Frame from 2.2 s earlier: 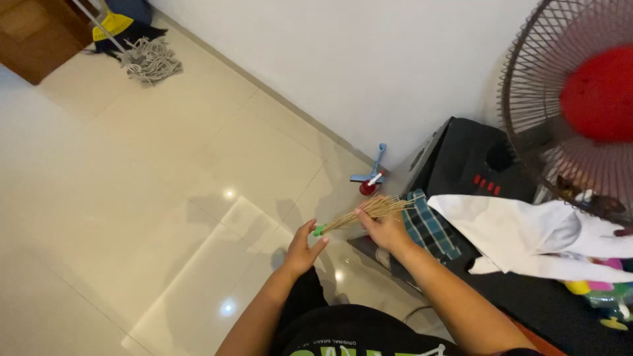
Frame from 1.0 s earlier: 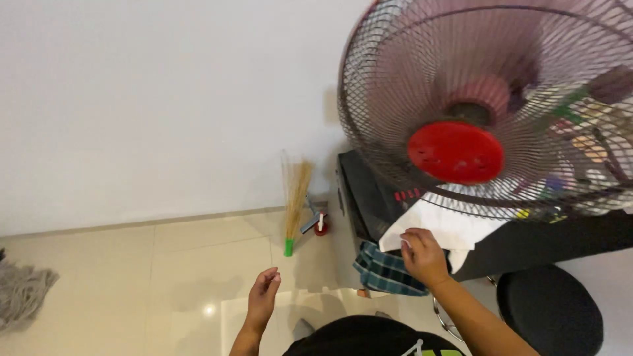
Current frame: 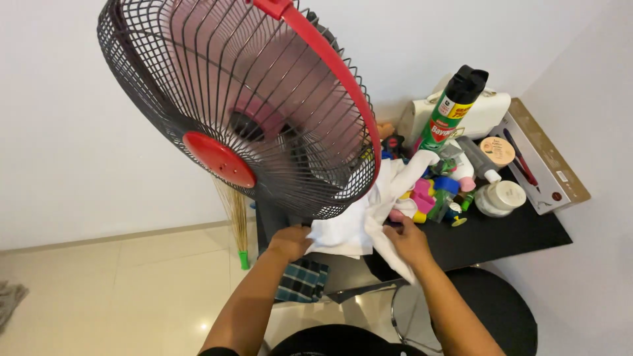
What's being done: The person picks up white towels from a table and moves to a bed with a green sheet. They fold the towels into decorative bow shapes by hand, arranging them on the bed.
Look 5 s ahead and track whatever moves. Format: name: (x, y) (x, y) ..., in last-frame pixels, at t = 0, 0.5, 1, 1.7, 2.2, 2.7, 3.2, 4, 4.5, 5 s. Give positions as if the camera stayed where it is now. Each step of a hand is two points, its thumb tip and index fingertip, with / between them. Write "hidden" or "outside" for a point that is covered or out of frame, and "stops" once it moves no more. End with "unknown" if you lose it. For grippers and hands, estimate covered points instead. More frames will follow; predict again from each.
bunch of white towels: (384, 218) (347, 172) (354, 176) (316, 193) (313, 215) (303, 216) (311, 206) (192, 353) outside outside
white towel: (339, 232) (321, 203) (315, 203) (280, 192) (195, 203) (212, 208) (166, 225) outside outside outside
left hand: (307, 245)/(305, 235) (314, 210)/(315, 204) (302, 203)/(301, 196) (296, 189)/(296, 186) (225, 207)/(211, 201) (239, 219)/(244, 205) (132, 232)/(127, 214) outside outside outside
right hand: (388, 227)/(397, 217) (360, 168)/(360, 165) (360, 203)/(363, 202) (324, 225)/(323, 211) (335, 226)/(339, 223) (312, 203)/(306, 190) (326, 172)/(331, 170) (181, 318)/(188, 311) outside outside

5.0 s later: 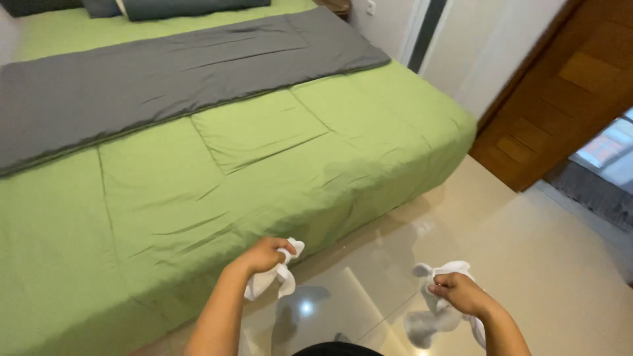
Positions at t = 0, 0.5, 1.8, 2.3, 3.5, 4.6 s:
white towel with beige stain: (453, 287) (349, 132) (196, 185) (221, 205) (256, 229) (237, 216)
bunch of white towels: (440, 318) (356, 167) (271, 204) (315, 212) (342, 198) (342, 198)
white towel: (277, 272) (164, 134) (94, 255) stops
left hand: (281, 256)/(293, 251) (149, 185)/(161, 173) (92, 183)/(87, 180) (198, 276)/(193, 263) (169, 223)/(168, 221) (204, 256)/(205, 243)
right hand: (435, 286)/(446, 293) (394, 119)/(395, 120) (238, 159)/(236, 155) (291, 209)/(284, 202) (290, 170)/(293, 173) (273, 215)/(270, 200)

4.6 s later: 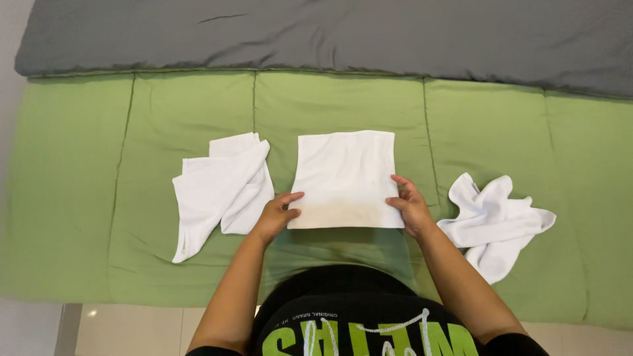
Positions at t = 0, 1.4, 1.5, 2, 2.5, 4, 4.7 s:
white towel with beige stain: (345, 181) (348, 206) (348, 206) (347, 206) (348, 205) (351, 212) (352, 213)
left hand: (299, 214)/(304, 198) (303, 203)/(303, 195) (303, 204)/(302, 196) (302, 204)/(300, 201) (303, 198)/(299, 198) (306, 207)/(306, 201) (308, 199)/(304, 194)
right hand: (388, 201)/(390, 177) (392, 215)/(391, 203) (393, 214)/(392, 204) (393, 212)/(394, 205) (395, 205)/(397, 205) (402, 211)/(405, 205) (397, 203)/(403, 198)

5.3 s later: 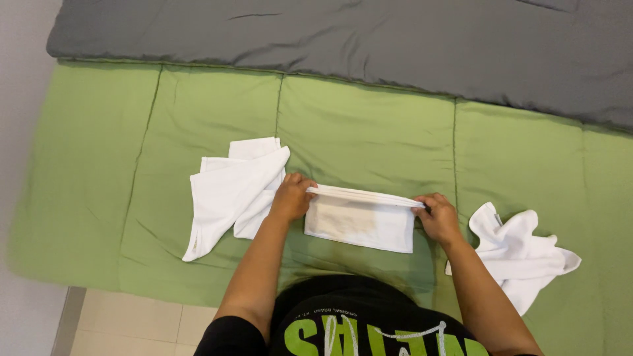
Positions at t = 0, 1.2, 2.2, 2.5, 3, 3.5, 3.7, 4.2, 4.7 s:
left hand: (313, 196)/(314, 188) (316, 219)/(318, 209) (310, 212)/(313, 207) (309, 209)/(314, 202) (309, 220)/(312, 214) (312, 208)/(312, 202) (311, 217)/(312, 211) (317, 226)/(323, 211) (311, 214)/(319, 206)
right hand: (415, 209)/(416, 199) (404, 228)/(404, 219) (407, 216)/(405, 205) (417, 217)/(412, 206) (411, 235)/(408, 225) (409, 223)/(408, 215) (410, 220)/(413, 210) (404, 231)/(403, 223) (406, 226)/(404, 217)

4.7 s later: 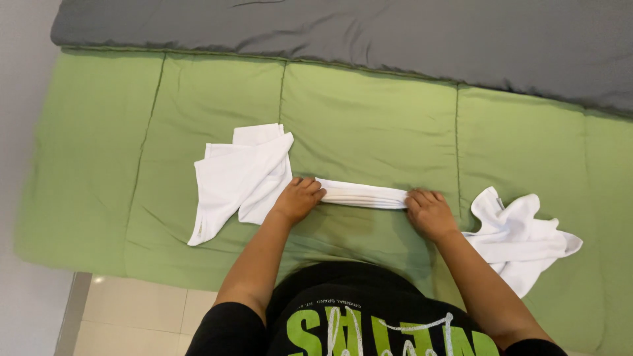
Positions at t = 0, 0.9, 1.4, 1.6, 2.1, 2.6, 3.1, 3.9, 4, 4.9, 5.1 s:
white towel with beige stain: (363, 196) (367, 202) (369, 203) (370, 204) (376, 202) (393, 197) (479, 89) (445, 116) (445, 116) (456, 100) (454, 100)
left hand: (315, 198)/(322, 191) (315, 202)/(318, 191) (318, 202)/(322, 195) (319, 210)/(324, 206) (355, 210)/(359, 197) (364, 207)/(367, 200) (457, 84)/(452, 86) (425, 132)/(431, 133) (425, 132)/(431, 134) (439, 130)/(434, 116) (435, 151)/(426, 144)
right hand: (409, 209)/(407, 200) (417, 207)/(414, 200) (418, 209)/(418, 201) (417, 213)/(416, 205) (411, 213)/(412, 203) (414, 214)/(411, 201) (473, 132)/(484, 121) (456, 169)/(453, 170) (459, 166)/(455, 169) (456, 112)/(459, 103) (432, 117)/(452, 97)

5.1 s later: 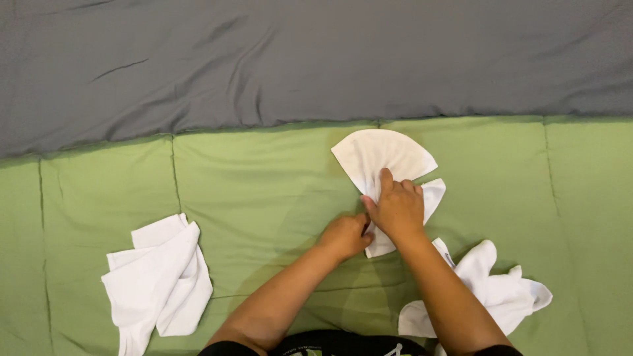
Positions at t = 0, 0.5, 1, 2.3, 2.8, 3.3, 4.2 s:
white towel with beige stain: (380, 194) (384, 196) (379, 206) (373, 196) (377, 190) (372, 180) (372, 180)
white towel: (146, 280) (146, 280) (146, 280) (146, 280) (146, 280) (146, 280) outside
left hand: (373, 237)/(366, 224) (358, 225)/(354, 212) (365, 207)/(368, 206) (343, 234)/(336, 206) (350, 222)/(336, 194) (268, 253)/(263, 230) outside
right hand: (366, 197)/(385, 172) (390, 199)/(404, 182) (392, 261)/(386, 250) (414, 240)/(422, 217) (397, 239)/(393, 227) (395, 266)/(396, 248) outside/(258, 342)

